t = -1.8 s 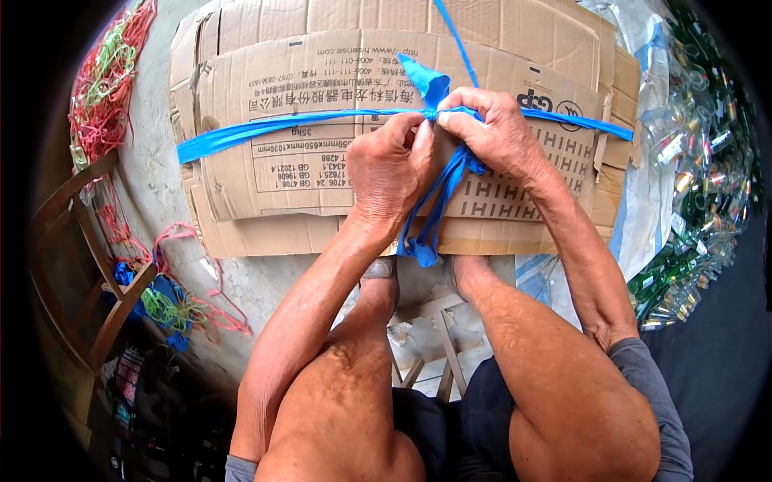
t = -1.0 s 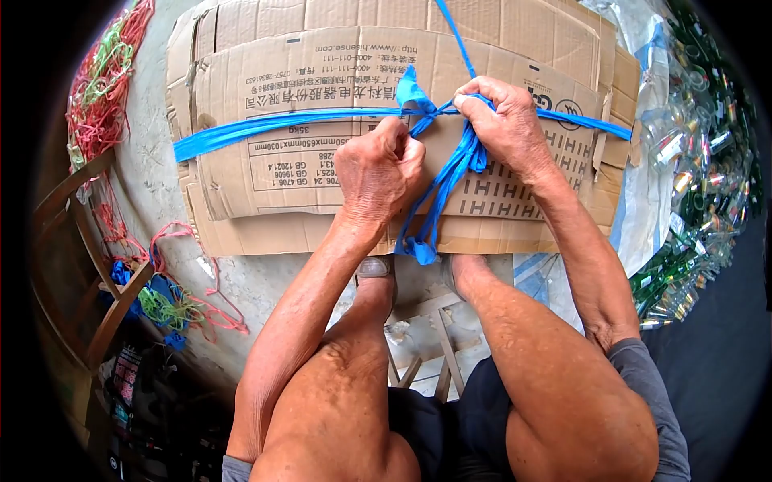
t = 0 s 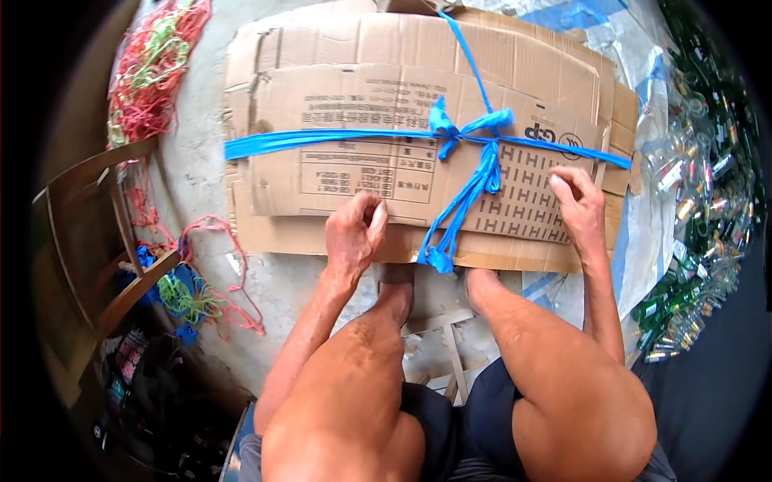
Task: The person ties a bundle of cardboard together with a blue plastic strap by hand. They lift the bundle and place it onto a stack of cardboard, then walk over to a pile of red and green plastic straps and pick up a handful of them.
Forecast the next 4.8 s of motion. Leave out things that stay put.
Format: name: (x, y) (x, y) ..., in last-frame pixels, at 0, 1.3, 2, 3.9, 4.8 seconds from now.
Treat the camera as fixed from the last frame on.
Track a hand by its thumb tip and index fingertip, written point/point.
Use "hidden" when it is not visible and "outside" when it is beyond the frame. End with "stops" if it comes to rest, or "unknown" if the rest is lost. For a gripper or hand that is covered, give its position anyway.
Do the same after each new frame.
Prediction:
right hand: (556, 181)/(553, 173) outside (591, 473)/(624, 445) (604, 462)/(640, 428) (609, 457)/(648, 421)

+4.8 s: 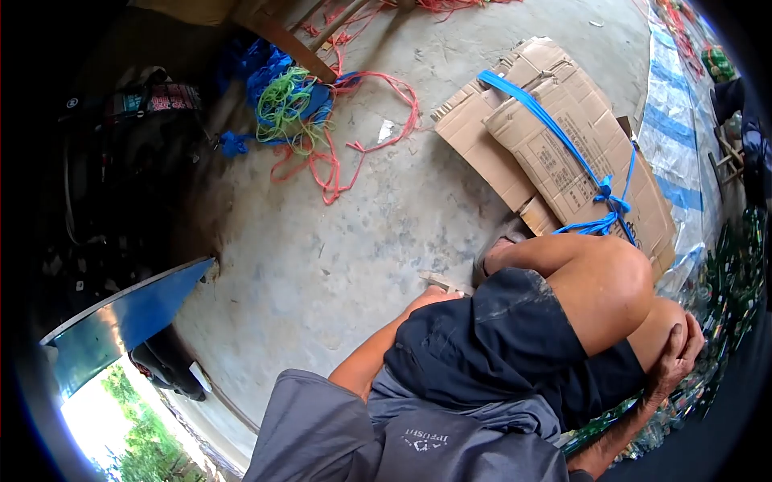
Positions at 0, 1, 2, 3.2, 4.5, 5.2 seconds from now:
left hand: (453, 288)/(447, 299) (498, 289)/(492, 284) (416, 298)/(412, 290) (413, 253)/(415, 244) (512, 258)/(512, 238) (660, 418)/(649, 410)
right hand: (681, 327)/(690, 315) (679, 327)/(690, 315) (746, 381)/(739, 335) unknown

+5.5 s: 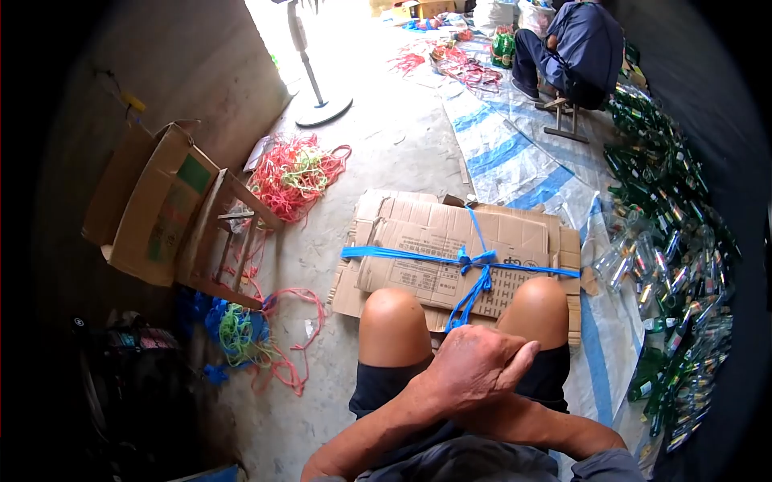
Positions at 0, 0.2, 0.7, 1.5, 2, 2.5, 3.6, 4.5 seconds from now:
left hand: (534, 353)/(517, 365) (556, 282)/(572, 321) (708, 402)/(700, 379) (646, 407)/(681, 343) (623, 474)/(683, 422) outside/(685, 446) (604, 475)/(650, 454) (434, 291)/(430, 286)
right hand: (454, 415)/(440, 404) (489, 359)/(469, 349) (524, 292)/(514, 280) (524, 295)/(520, 282) (525, 295)/(525, 285) (529, 297)/(527, 284) (526, 296)/(521, 283) (525, 295)/(524, 289)

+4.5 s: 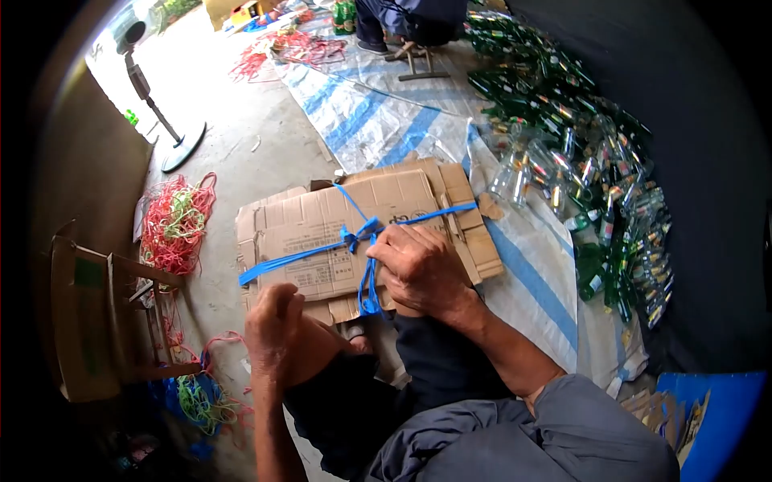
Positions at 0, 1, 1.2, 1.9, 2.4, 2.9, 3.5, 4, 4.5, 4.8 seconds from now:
left hand: (297, 297)/(291, 293) (297, 289)/(294, 288) (296, 289)/(292, 288) (293, 291)/(289, 288) (320, 307)/(317, 303) (269, 335)/(265, 332) (244, 340)/(241, 334) (249, 339)/(246, 329) (267, 305)/(261, 292) (269, 299)/(265, 287)
right hand: (388, 262)/(383, 257) (392, 265)/(401, 265) (395, 264)/(404, 264) (409, 245)/(396, 240) (420, 223)/(407, 218) (395, 237)/(386, 233) (381, 268)/(369, 261) (382, 265)/(370, 250) (356, 241)/(350, 232) (358, 245)/(349, 233)

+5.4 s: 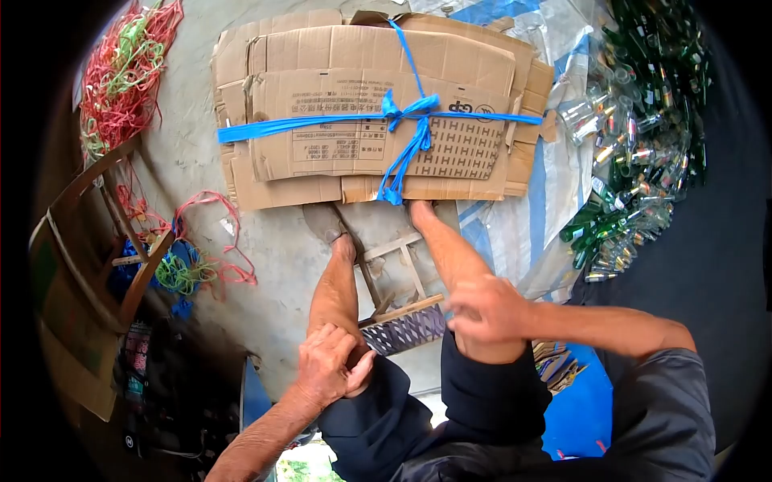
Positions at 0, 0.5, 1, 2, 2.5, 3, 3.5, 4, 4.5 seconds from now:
bundle of flattened cardboard: (376, 113) (376, 113) (376, 113) (414, 124) (537, 220) (614, 288) (581, 285) (536, 331) (473, 351)
blue plastic strap: (402, 114) (402, 114) (403, 116) (391, 130) (551, 215) (641, 311) (606, 292) (560, 345) (499, 361)
left hand: (371, 355)/(352, 351) (372, 358)/(358, 360) (373, 357)/(359, 360) (368, 359)/(360, 360) (357, 370)/(347, 368) (274, 376)/(276, 373) (337, 423)/(338, 425) (291, 372)/(286, 374) (406, 352)/(391, 354)
right hand: (458, 323)/(452, 306) (432, 135)/(426, 114) (419, 121)/(421, 114) (416, 142)/(426, 146) (578, 239)/(587, 248) (644, 324)/(643, 333) (608, 304)/(605, 312) (562, 354)/(560, 364) (505, 369)/(499, 376)

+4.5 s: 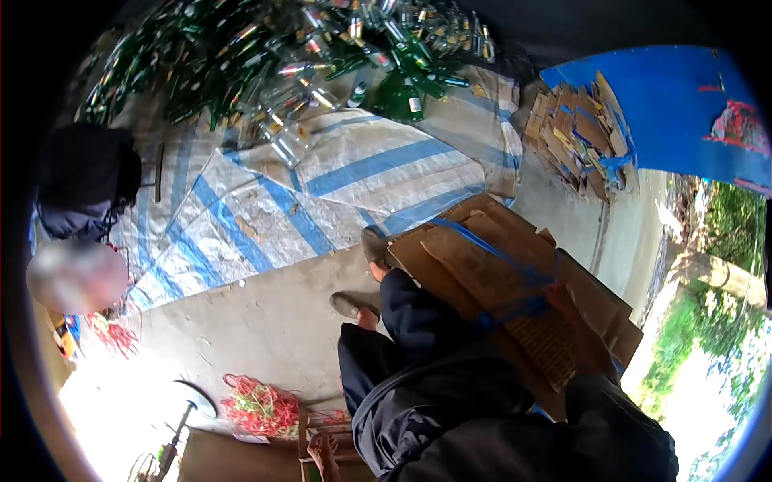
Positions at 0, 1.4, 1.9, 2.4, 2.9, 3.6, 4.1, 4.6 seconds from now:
bundle of flattened cardboard: (513, 295) (550, 300) (613, 226) (611, 218) (629, 211) (638, 211) (640, 210) (634, 198)
blue plastic strap: (537, 280) (571, 289) (637, 221) (657, 207) (665, 218) (665, 232) (664, 241) (661, 242)
left hand: (325, 433)/(327, 433) (319, 246)/(317, 247) (478, 108)/(466, 108) (517, 127)/(501, 133) (557, 125)/(542, 128) (571, 119)/(557, 121) (584, 131)/(571, 132) (581, 130)/(568, 134)
right hand: (541, 287)/(548, 293) (568, 306)/(566, 312) (634, 244)/(635, 248) (651, 232)/(655, 233) (657, 242)/(660, 241) (659, 243)/(657, 249) (662, 249)/(661, 251) (661, 251)/(659, 252)

